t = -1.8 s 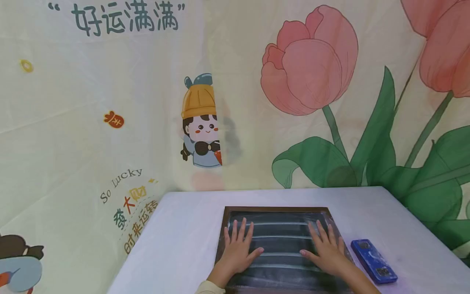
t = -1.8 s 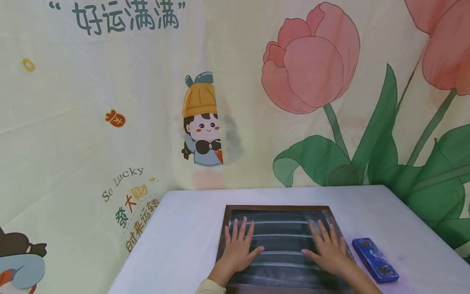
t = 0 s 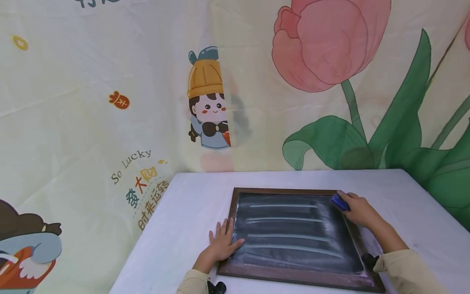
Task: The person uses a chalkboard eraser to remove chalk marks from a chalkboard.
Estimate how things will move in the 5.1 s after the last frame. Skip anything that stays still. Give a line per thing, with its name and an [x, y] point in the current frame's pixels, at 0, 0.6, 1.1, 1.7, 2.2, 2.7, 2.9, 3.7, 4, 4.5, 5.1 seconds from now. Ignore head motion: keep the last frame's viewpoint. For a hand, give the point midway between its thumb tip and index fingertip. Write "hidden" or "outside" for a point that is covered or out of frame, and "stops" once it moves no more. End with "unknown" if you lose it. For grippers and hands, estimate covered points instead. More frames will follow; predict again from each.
blue chalkboard eraser: [346, 206] [326, 207] [323, 206] [307, 205] [300, 205] [293, 204] [290, 204] [282, 205] [275, 203] [264, 203] [248, 204]
right hand: [342, 204] [325, 207] [321, 207] [305, 206] [297, 206] [290, 206] [287, 206] [278, 206] [270, 206] [259, 205] [241, 206]

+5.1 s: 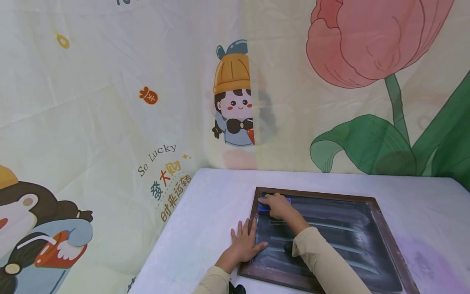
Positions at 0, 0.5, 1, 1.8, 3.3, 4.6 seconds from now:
blue chalkboard eraser: [272, 206] [273, 205] [288, 206] [314, 208] [350, 213] [356, 230]
right hand: [264, 207] [265, 207] [281, 207] [308, 210] [345, 214] [348, 233]

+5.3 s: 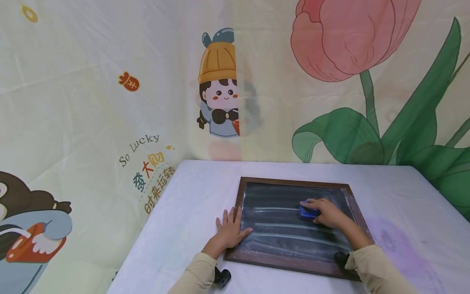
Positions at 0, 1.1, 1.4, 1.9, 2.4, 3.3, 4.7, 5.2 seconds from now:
blue chalkboard eraser: [312, 212] [291, 208] [282, 207] [265, 207] [256, 206] [276, 207] [321, 212] [333, 212]
right hand: [305, 214] [284, 210] [276, 210] [258, 210] [246, 209] [269, 210] [314, 213] [326, 214]

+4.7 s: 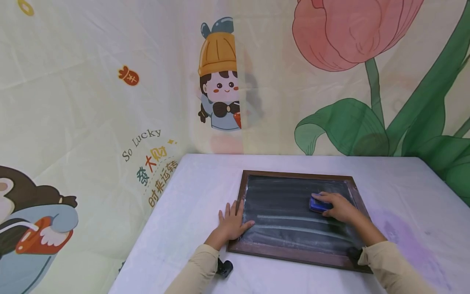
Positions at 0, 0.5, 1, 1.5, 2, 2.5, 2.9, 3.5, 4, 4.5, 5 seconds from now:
blue chalkboard eraser: [323, 205] [335, 206] [337, 210] [341, 221] [333, 221] [317, 219] [299, 217] [285, 214] [271, 213] [255, 212] [256, 213]
right hand: [317, 206] [328, 207] [330, 213] [333, 225] [326, 225] [308, 222] [292, 219] [278, 216] [263, 215] [247, 215] [248, 215]

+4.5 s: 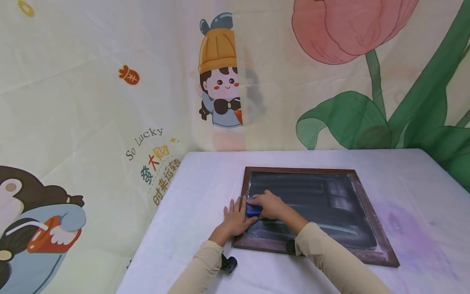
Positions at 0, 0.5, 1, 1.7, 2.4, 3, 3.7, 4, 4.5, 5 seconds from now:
blue chalkboard eraser: [259, 207] [260, 208] [279, 209] [309, 211] [332, 216] [342, 218] [346, 224] [347, 226] [329, 226] [314, 224]
right hand: [251, 211] [252, 210] [272, 210] [303, 213] [325, 216] [334, 218] [338, 227] [339, 231] [320, 228] [305, 226]

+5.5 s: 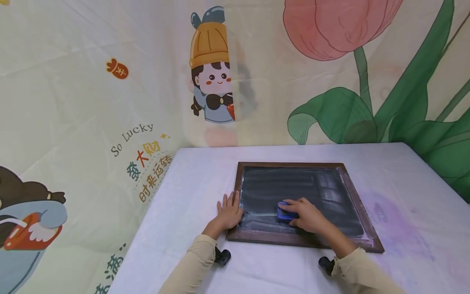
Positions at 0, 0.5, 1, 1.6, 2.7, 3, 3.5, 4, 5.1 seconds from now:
blue chalkboard eraser: [292, 212] [280, 212] [263, 213] [253, 212] [275, 213] [292, 213] [320, 214] [333, 215] [388, 201]
right hand: [283, 215] [270, 215] [253, 217] [242, 216] [267, 215] [284, 214] [312, 215] [326, 217] [381, 184]

